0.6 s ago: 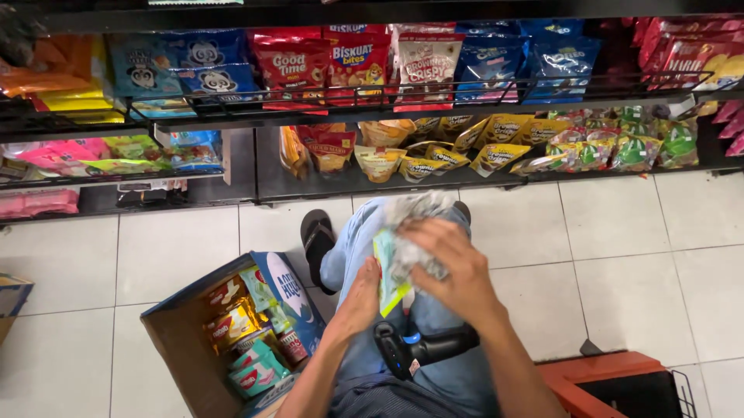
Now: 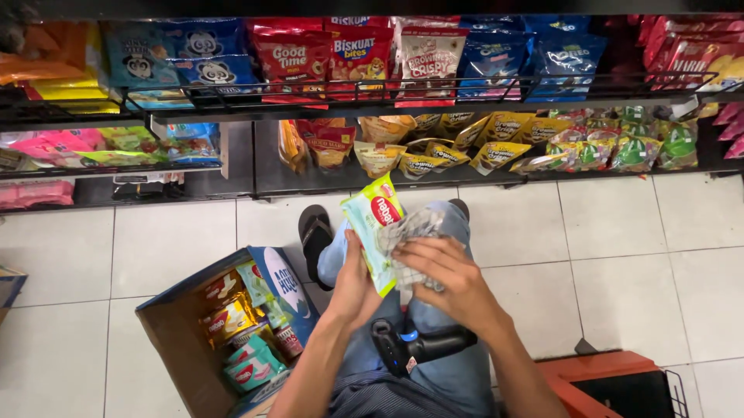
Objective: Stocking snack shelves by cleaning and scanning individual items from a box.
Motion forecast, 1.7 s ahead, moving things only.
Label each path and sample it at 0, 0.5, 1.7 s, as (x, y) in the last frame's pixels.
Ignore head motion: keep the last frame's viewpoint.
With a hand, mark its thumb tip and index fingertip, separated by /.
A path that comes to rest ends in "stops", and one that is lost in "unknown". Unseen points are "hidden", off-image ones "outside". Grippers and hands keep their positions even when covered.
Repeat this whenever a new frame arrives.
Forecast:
lime-green Nabati wafer packet: (375, 232) (367, 233) (382, 252)
grey patterned cleaning cloth: (414, 244) (443, 241) (419, 230)
left hand: (347, 232)/(392, 220) (328, 230)/(380, 210) (353, 240)/(387, 224)
right hand: (416, 286)/(401, 253) (446, 280)/(428, 252) (415, 259)/(406, 220)

